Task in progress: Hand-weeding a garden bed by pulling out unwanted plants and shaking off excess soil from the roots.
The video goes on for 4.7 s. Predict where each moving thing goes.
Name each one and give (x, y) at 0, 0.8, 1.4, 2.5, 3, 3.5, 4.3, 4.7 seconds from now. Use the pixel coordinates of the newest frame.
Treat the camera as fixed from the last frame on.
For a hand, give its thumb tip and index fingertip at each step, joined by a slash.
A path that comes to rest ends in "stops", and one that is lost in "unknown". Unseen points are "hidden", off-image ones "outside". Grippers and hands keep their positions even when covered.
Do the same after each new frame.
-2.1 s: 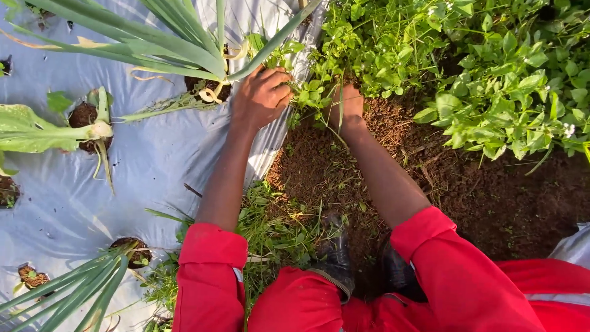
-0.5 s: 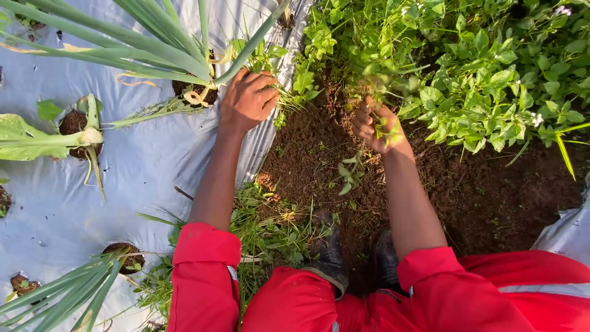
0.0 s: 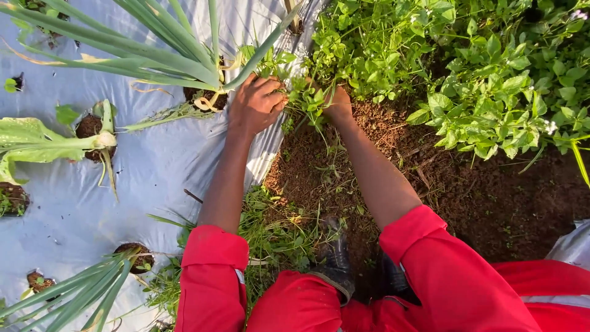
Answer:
bunch of leafy weeds and grass with roots: (321, 103) (400, 130) (312, 122) (308, 131) (367, 156) (317, 121) (374, 155) (315, 131)
right hand: (308, 100)/(312, 98) (362, 144)/(362, 153) (312, 108)/(309, 117) (300, 111)/(299, 125) (342, 142)/(334, 152) (307, 99)/(313, 109) (371, 138)/(372, 142) (310, 109)/(304, 114)

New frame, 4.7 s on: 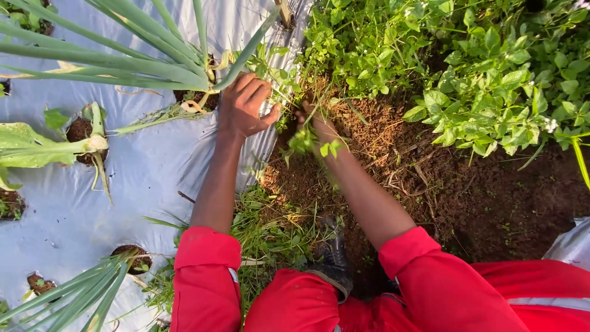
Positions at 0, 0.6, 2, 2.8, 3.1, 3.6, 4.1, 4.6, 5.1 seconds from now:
bunch of leafy weeds and grass with roots: (312, 129) (325, 133) (364, 159) (316, 143) (342, 156) (322, 153) (302, 151) (352, 155) (291, 145)
right hand: (307, 106)/(301, 112) (314, 113)/(318, 127) (353, 133)/(353, 148) (305, 111)/(307, 123) (328, 133)/(331, 146) (316, 117)/(310, 124) (300, 115)/(298, 126) (355, 131)/(349, 136) (290, 108)/(291, 117)

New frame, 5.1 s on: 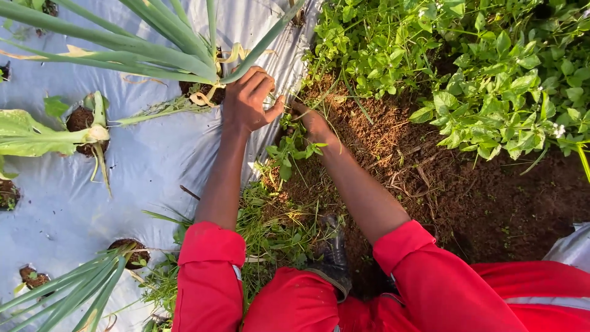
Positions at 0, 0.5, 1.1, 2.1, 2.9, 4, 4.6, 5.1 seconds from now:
bunch of leafy weeds and grass with roots: (293, 143) (320, 152) (337, 170) (352, 172) (313, 173) (323, 163) hidden hidden
left hand: (280, 93)/(270, 93) (282, 92)/(271, 91) (279, 93)/(269, 92) (282, 93)/(271, 91) (279, 94)/(269, 93) (312, 180)/(313, 168) (303, 211)/(297, 182) (305, 253)/(306, 227)
right hand: (294, 106)/(294, 114) (307, 125)/(314, 134) (336, 140)/(325, 152) (348, 138)/(345, 152) (308, 142)/(317, 152) (322, 167)/(309, 166) (397, 145)/(387, 144) (408, 145)/(401, 146)

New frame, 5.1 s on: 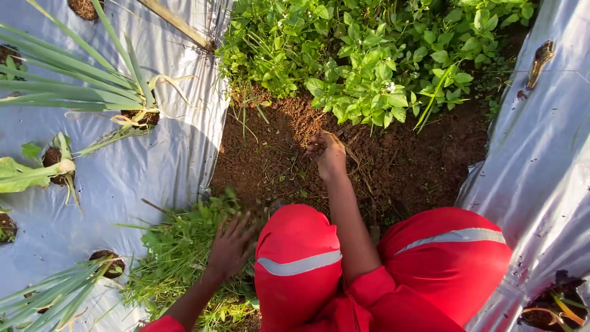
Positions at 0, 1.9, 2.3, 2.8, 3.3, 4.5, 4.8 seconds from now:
right hand: (323, 133)/(318, 135) (408, 124)/(406, 127) (389, 107)/(401, 96) (361, 111)/(376, 102) (395, 81)/(387, 93) (370, 103)/(363, 104) (357, 125)/(360, 120)

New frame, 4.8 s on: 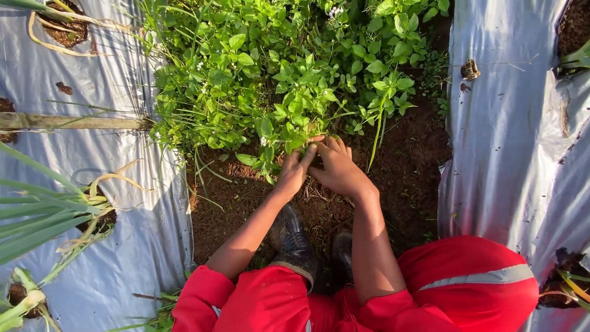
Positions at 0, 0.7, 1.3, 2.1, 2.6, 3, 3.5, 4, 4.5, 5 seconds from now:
bunch of leafy weeds with fibrous roots: (304, 134) (303, 136) (312, 135) (345, 159) (309, 130) (148, 142) (286, 184) (317, 191) (337, 199) (329, 195)
left hand: (320, 142)/(324, 150) (299, 147)/(314, 156) (305, 138)/(321, 149) (357, 200)/(342, 126) (305, 133)/(292, 109) (137, 127)/(145, 116) (278, 159)/(275, 171) (298, 175)/(299, 183) (339, 188)/(330, 193) (326, 182)/(314, 188)
right hand: (312, 163)/(314, 156) (348, 95)/(348, 97) (352, 110)/(357, 105) (348, 148)/(354, 164) (363, 92)/(350, 98) (355, 124)/(360, 115) (348, 97)/(338, 81) (354, 121)/(353, 121) (336, 184)/(333, 184) (350, 134)/(350, 125)

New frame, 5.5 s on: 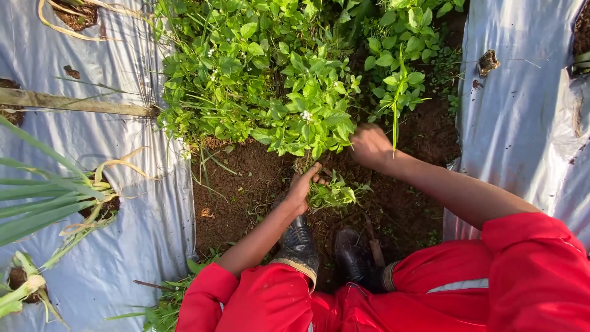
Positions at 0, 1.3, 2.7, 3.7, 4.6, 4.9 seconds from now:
bunch of leafy weeds with fibrous roots: (327, 187) (326, 188) (336, 196) (327, 183) (332, 183) (331, 189)
left hand: (315, 168)/(309, 176) (313, 165)/(311, 178) (326, 168)/(325, 177) (313, 163)/(306, 172) (317, 163)/(312, 171) (313, 167)/(308, 176)
right hand: (358, 146)/(362, 154) (357, 131)/(360, 115) (337, 180)/(339, 171) (335, 160)/(338, 158) (370, 104)/(369, 102) (373, 100)/(370, 96)

